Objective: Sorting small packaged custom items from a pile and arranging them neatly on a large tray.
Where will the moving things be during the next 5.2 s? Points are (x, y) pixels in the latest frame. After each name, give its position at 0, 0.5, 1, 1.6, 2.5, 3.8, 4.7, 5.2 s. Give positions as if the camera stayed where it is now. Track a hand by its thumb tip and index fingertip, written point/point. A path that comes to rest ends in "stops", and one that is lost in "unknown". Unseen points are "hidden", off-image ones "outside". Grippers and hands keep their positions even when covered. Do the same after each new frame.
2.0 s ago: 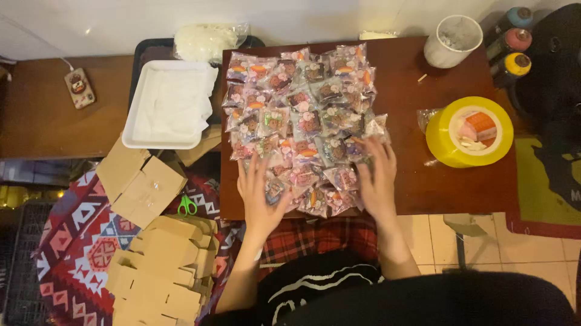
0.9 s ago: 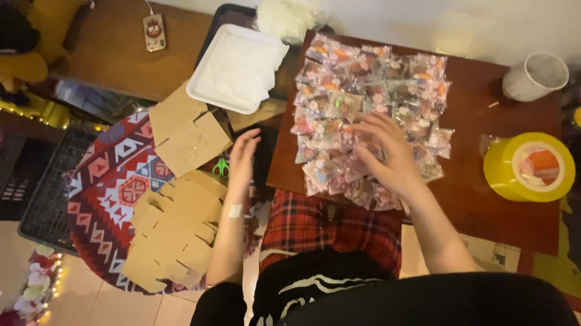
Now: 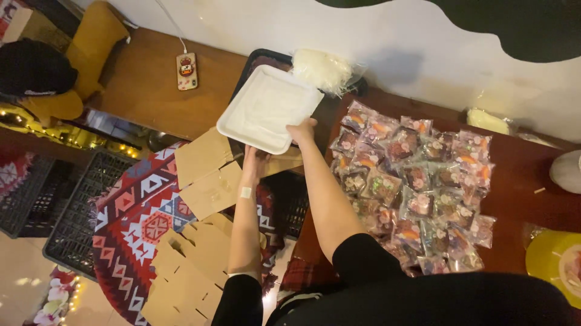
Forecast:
white foam tray: (269, 109) (261, 102) (268, 94) (270, 96) (287, 123) (331, 135) stops
large black tray: (277, 101) (271, 105) (266, 103) (217, 118) (154, 222) outside outside outside
clear bag of white filling: (322, 72) (322, 72) (336, 66) (339, 67) (371, 78) stops
left hand: (256, 141)/(255, 134) (257, 132)/(258, 132) (245, 124)/(246, 128) (196, 159)/(189, 153) (126, 292)/(124, 271) (517, 161)/(516, 156) (464, 193)/(468, 165) (440, 230)/(463, 206)
right hand: (287, 123)/(305, 119) (285, 120)/(281, 122) (289, 114)/(289, 115) (290, 114)/(291, 113) (275, 110)/(284, 117) outside outside outside

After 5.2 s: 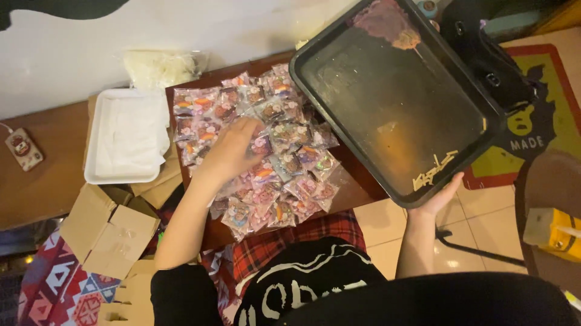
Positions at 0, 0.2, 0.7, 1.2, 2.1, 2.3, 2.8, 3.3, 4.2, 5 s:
clear packet with red-brown item: hidden (325, 139) (413, 176) stops
clear packet with dark brown item: hidden hidden hidden hidden (404, 147) (394, 153) stops
clear packet with brown and green item: hidden hidden (291, 137) (291, 137) (291, 137) (291, 137) (291, 134) (306, 129) (369, 136) (369, 136)
clear packet with dark brown item: hidden hidden hidden hidden hidden hidden hidden hidden (304, 125) (358, 111)
left hand: (262, 157)/(261, 128) (324, 153)/(330, 121) (391, 171)/(398, 138) (285, 135)/(274, 114) (404, 158)/(405, 124) (382, 156)/(383, 132) (286, 154)/(283, 123) (301, 145)/(309, 112) (306, 138)/(304, 111) (359, 109)/(351, 103)
right hand: (462, 174)/(448, 148) (467, 174)/(451, 148) (467, 173)/(451, 148) (466, 171)/(451, 144) (471, 170)/(455, 145) (468, 172)/(451, 146) (425, 170)/(424, 159) (444, 170)/(433, 154) (444, 168)/(432, 153) (433, 169)/(427, 161)

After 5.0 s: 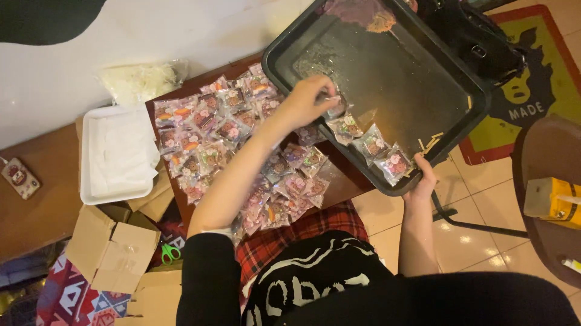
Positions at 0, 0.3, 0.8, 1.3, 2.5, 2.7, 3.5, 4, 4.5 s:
pink packet with brown item: hidden hidden hidden (261, 112) (316, 84) stops
clear packet with red-brown item: hidden hidden hidden hidden hidden hidden hidden (237, 116) (290, 63)
left hand: (336, 103)/(327, 98) (348, 144)/(356, 120) (307, 120)/(307, 96) (268, 129)/(264, 100) (350, 130)/(355, 106) (373, 141)/(387, 117) (325, 135)/(342, 109) (251, 132)/(243, 109) (308, 76)/(292, 63)

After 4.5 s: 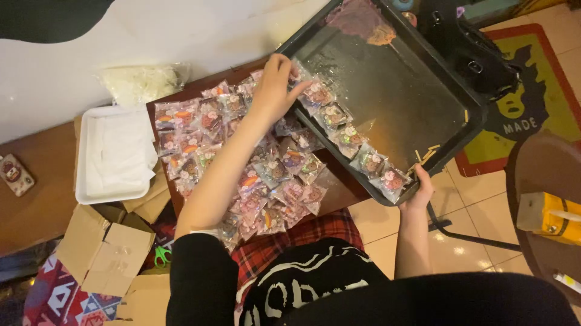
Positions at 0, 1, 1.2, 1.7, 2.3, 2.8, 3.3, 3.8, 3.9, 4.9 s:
pink packet with brown item: (305, 140) (304, 139) (362, 140) (417, 157) stops
pink packet with orange carrot item: (292, 158) (292, 158) (292, 158) (292, 158) (300, 156) (408, 132) (398, 135) stops
clear packet with dark brown item: (290, 125) (290, 125) (290, 125) (290, 125) (290, 125) (290, 125) (293, 127) (296, 129) (297, 130) (376, 113)
left hand: (309, 85)/(294, 73) (300, 144)/(302, 139) (362, 149)/(351, 140) (384, 153)/(382, 143) (300, 169)/(307, 144) (396, 152)/(412, 126) (299, 138)/(297, 126) (291, 141)/(285, 115) (294, 142)/(286, 120) (346, 126)/(340, 107)
right hand: (420, 166)/(411, 158) (423, 167)/(413, 155) (433, 165)/(419, 151) (434, 162)/(415, 148) (433, 162)/(415, 148) (435, 162)/(417, 148) (433, 163)/(417, 149) (431, 161)/(417, 148) (433, 161)/(417, 147) (438, 163)/(420, 147)

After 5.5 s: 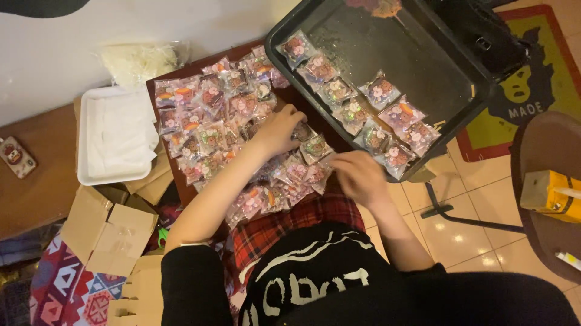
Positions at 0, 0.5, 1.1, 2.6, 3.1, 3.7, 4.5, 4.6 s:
clear packet with brown item: (301, 132) (333, 78) (357, 68) stops
clear packet with brown and green item: (315, 149) (311, 146) (348, 110) hidden hidden (338, 51) stops
pink packet with orange carrot item: hidden hidden hidden (316, 55) (316, 36) stops
clear packet with brown and green item: hidden hidden hidden (211, 167) (217, 170) (241, 159) (439, 103) (440, 103)
left hand: (297, 144)/(303, 118) (335, 93)/(326, 78) (323, 100)/(320, 81) (213, 187)/(204, 178) (214, 187)/(204, 179) (251, 181)/(241, 175) (242, 199)/(227, 177) (242, 198)/(226, 178)
right hand: (344, 166)/(339, 159) (317, 158)/(316, 153) (373, 119)/(365, 112) (323, 69)/(316, 58) (327, 63)/(311, 44) (252, 161)/(238, 138) (445, 106)/(462, 99) (442, 111)/(457, 105)

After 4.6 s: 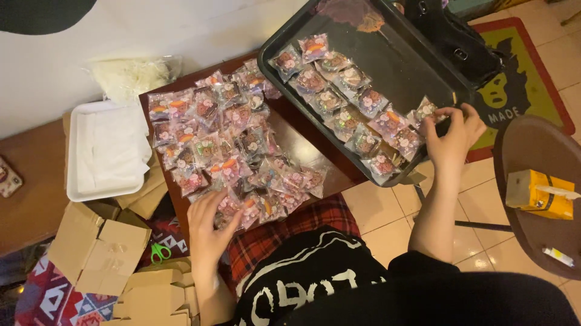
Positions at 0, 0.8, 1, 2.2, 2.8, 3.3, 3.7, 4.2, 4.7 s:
pink packet with orange carrot item: hidden hidden (244, 207) (238, 209) (232, 205) (294, 179) (367, 52) (361, 58) (356, 60)
left hand: (240, 211)/(224, 191) (252, 207)/(238, 187) (245, 216)/(231, 195) (245, 216)/(235, 196) (240, 212)/(227, 189) (296, 201)/(279, 170) (286, 231)/(276, 198) (284, 218)/(278, 193) (278, 204)/(274, 193)
right hand: (426, 121)/(440, 115) (405, 97)/(421, 93) (403, 97)/(417, 92) (368, 89)/(369, 66) (339, 137)/(341, 116) (304, 175)/(296, 155) (374, 59)/(384, 45) (366, 61)/(378, 45) (305, 208)/(292, 189)

